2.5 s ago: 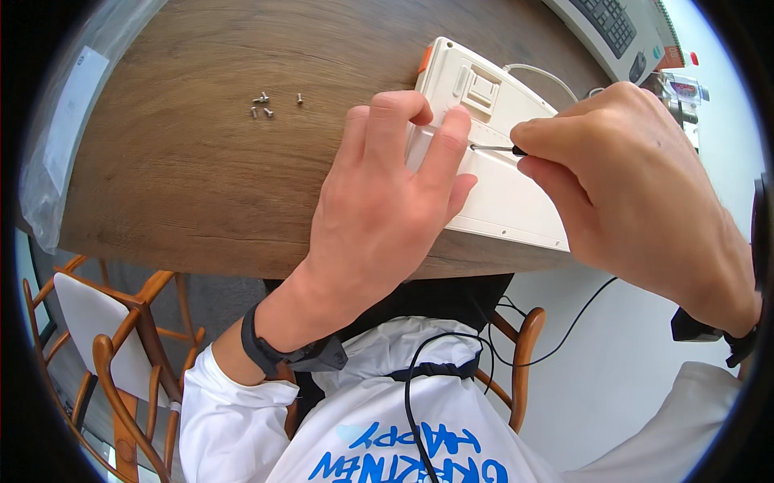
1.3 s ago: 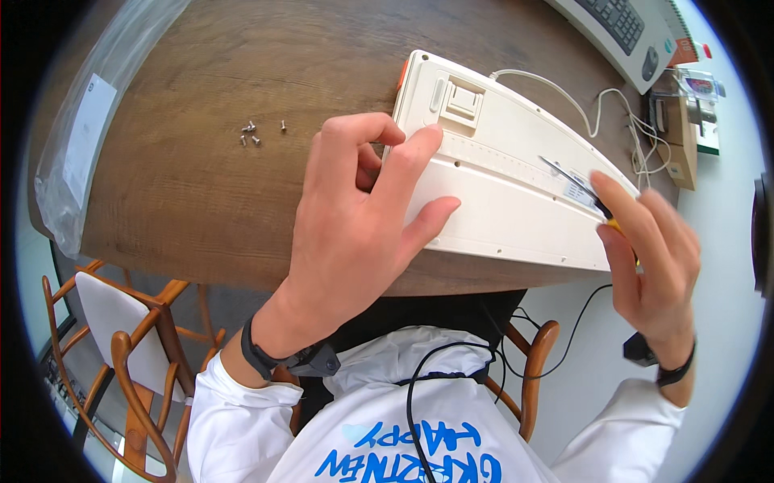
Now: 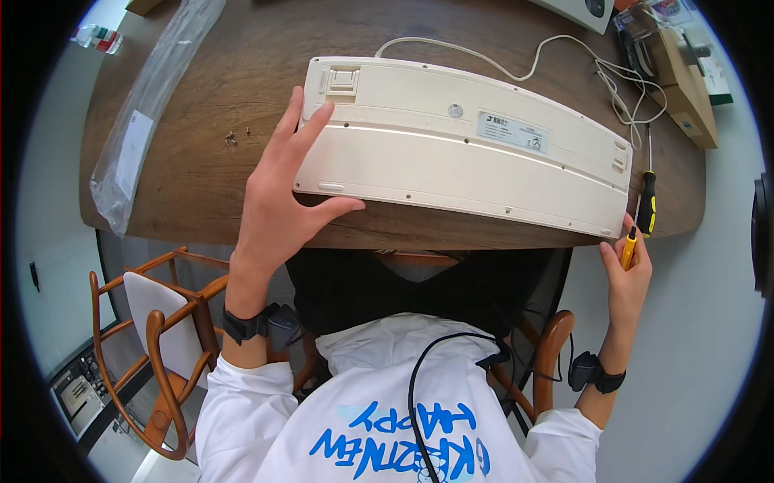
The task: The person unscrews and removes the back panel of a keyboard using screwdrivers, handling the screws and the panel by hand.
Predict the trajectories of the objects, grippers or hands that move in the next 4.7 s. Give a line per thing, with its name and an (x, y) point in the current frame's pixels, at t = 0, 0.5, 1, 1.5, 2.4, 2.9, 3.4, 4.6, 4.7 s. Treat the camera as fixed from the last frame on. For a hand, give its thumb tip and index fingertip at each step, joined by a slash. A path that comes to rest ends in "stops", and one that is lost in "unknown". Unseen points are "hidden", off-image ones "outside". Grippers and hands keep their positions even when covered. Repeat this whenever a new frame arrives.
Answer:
small yellow screwdriver: (631, 237) (618, 236) (626, 238) (621, 241) (256, 258) (185, 146) (166, 155) (192, 133) (181, 147)
large black and yellow screwdriver: (648, 184) (648, 184) (648, 184) (648, 184) (648, 184) (649, 183) (706, 231) outside outside
left hand: (357, 202)/(336, 104) (310, 183)/(288, 119) (303, 189)/(296, 129) (282, 192)/(269, 123) (236, 201)/(274, 223) (194, 142)/(185, 143) (181, 151)/(176, 149) (189, 139)/(179, 132) (200, 129)/(191, 119)
right hand: (604, 244)/(622, 214) (605, 241)/(618, 220) (610, 242)/(613, 223) (603, 244)/(608, 221) (615, 227)/(638, 187) (639, 216)/(655, 202) (706, 280)/(713, 263) unknown

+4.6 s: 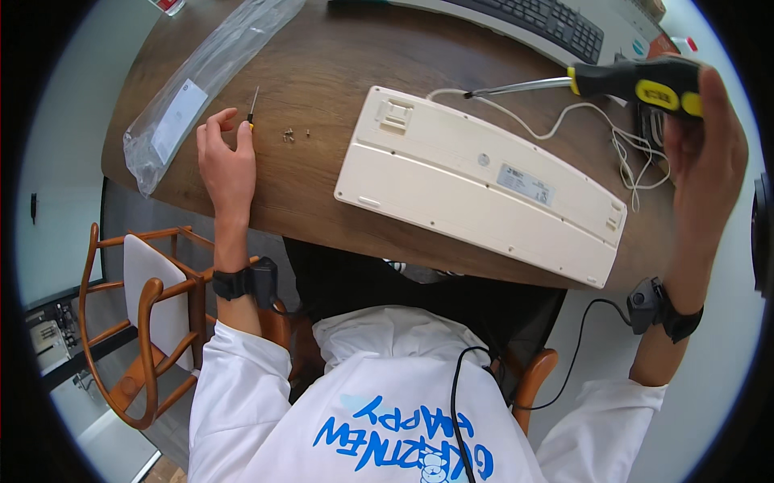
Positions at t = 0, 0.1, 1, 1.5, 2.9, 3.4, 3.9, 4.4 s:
large black and yellow screwdriver: (589, 81) (544, 55) (451, 45) (362, 35) outside outside (407, 23) (426, 13)
left hand: (244, 123)/(235, 113) (262, 117)/(255, 105) (383, 147)/(381, 122) (382, 148)/(378, 123) (411, 14)/outside (413, 30)/(409, 14) (409, 5)/(430, 4) (422, 46)/(434, 24)
right hand: (705, 83)/(672, 83) (657, 22)/(639, 40) outside outside outside outside outside (336, 5)/outside

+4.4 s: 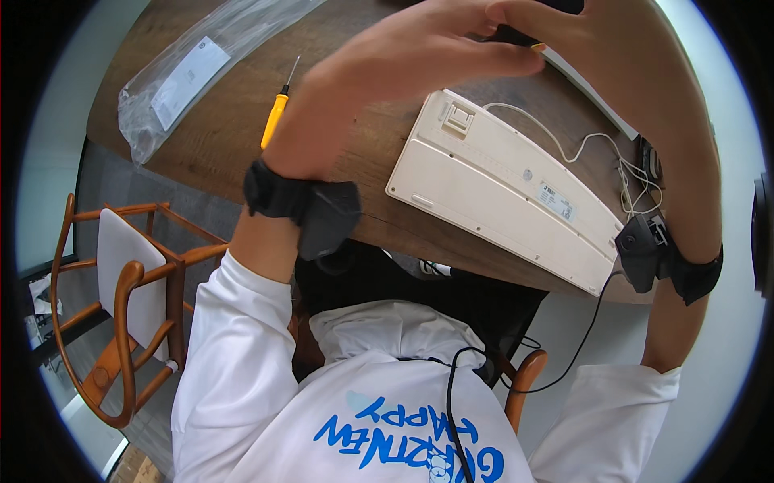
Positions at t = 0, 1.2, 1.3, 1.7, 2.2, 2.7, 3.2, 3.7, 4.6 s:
large black and yellow screwdriver: (514, 34) (485, 26) (511, 17) (509, 26) (499, 34) (492, 30) (566, 52) (584, 116) (586, 249)
left hand: (523, 69)/(526, 49) (510, 43)/(508, 30) (520, 41)/(511, 20) (517, 58)/(506, 41) (506, 66)/(499, 56) (485, 69)/(482, 47) (427, 80)/(448, 66) (375, 101)/(374, 91) (490, 281)/(496, 253)
right hand: (476, 6)/(523, 3) (541, 18)/(560, 9) (537, 19)/(557, 9) (550, 18)/(563, 7) (505, 9)/outside (509, 7)/outside (658, 45)/(643, 25) (667, 123)/(646, 104) (648, 259)/(619, 231)

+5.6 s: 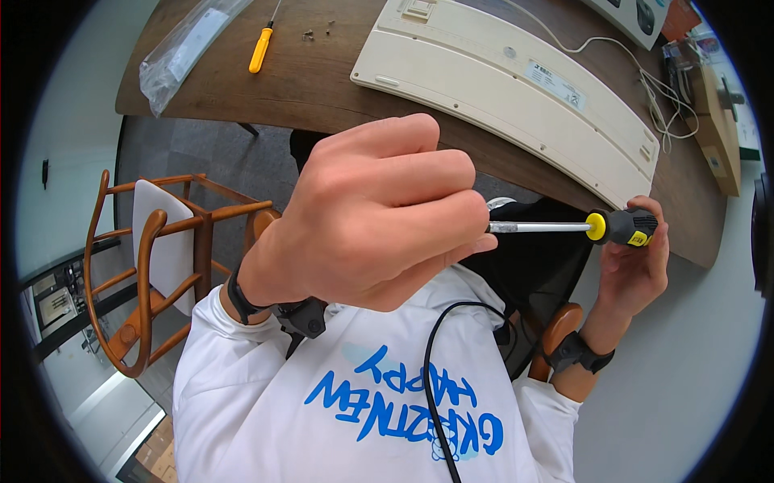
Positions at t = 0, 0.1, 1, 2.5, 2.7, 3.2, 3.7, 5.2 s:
large black and yellow screwdriver: (599, 227) (598, 228) (571, 240) outside outside outside outside outside
left hand: (467, 243)/(451, 224) (484, 254)/(466, 235) (501, 287)/(470, 269) (462, 69)/(470, 43) (456, 69)/(471, 43) (453, 70)/(467, 45) (458, 65)/(471, 44) outside
right hand: (667, 218)/(632, 196) (659, 212)/(623, 195) (599, 203)/(562, 234) outside outside outside outside outside

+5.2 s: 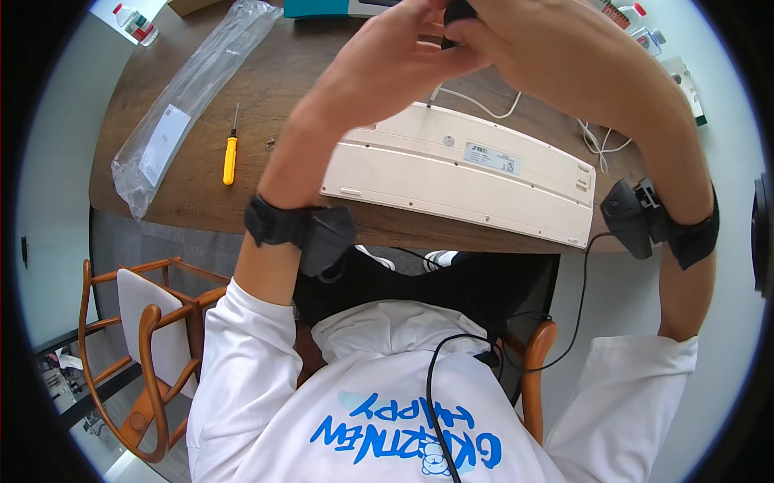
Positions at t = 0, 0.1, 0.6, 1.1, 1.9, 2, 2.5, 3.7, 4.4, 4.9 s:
large black and yellow screwdriver: (452, 36) (464, 37) (463, 39) (462, 58) (484, 57) (477, 50) (475, 45) (466, 57) (553, 66) (562, 131)
small metal screw: hidden hidden hidden hidden hidden hidden hidden hidden (450, 88) (450, 123)
left hand: (474, 59)/(489, 22) (469, 63)/(480, 26) (487, 66)/(485, 39) (459, 44)/(477, 34) (506, 80)/(501, 49) (479, 68)/(487, 58) (489, 82)/(483, 43) (477, 93)/(477, 64) (434, 97)/(446, 81) (435, 127)/(442, 118)
right hand: (465, 59)/(463, 11) (458, 62)/(458, 14) (473, 28)/(500, 23) (444, 19)/(480, 13) (514, 52)/(507, 36) (493, 59)/(460, 28) (482, 41)/(514, 37) (471, 41)/(504, 28) (579, 48)/(585, 39) (630, 124)/(618, 122)

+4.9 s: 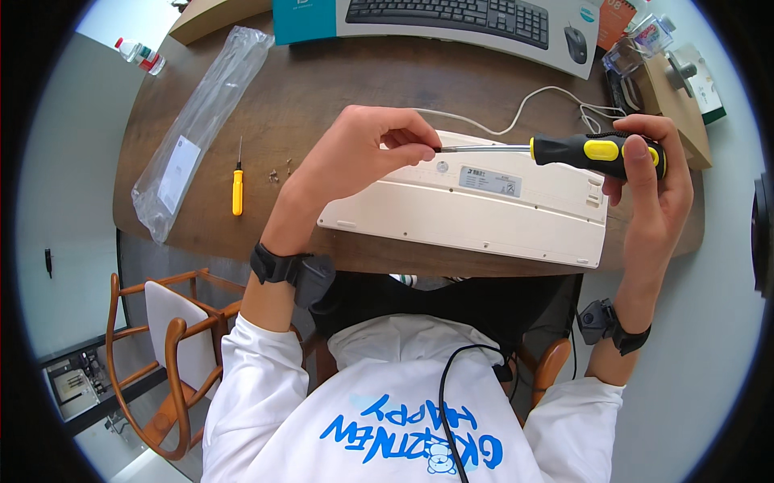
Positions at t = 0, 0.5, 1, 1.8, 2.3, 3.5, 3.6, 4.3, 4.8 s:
large black and yellow screwdriver: (551, 151) (582, 166) (576, 144) (559, 129) (542, 110) (540, 118) (543, 121) (544, 120) (564, 99)
small metal screw: (435, 150) (274, 162) hidden hidden (299, 175) stops
left hand: (424, 153)/(431, 143) (274, 161)/(272, 161) (278, 166)/(275, 162) (307, 172)/(307, 165) (390, 197)/(396, 193) (553, 109)/(562, 75) (551, 108)/(561, 77) (545, 106)/(555, 76) (549, 115)/(561, 84)
right hand: (628, 138)/(617, 132) (649, 160)/(636, 153) (621, 131)/(630, 124) (577, 106)/(587, 91) (534, 43)/(594, 68) (572, 121)/(572, 70) (570, 125)/(572, 71) (565, 101)/(561, 47) (521, 65)/(556, 59)

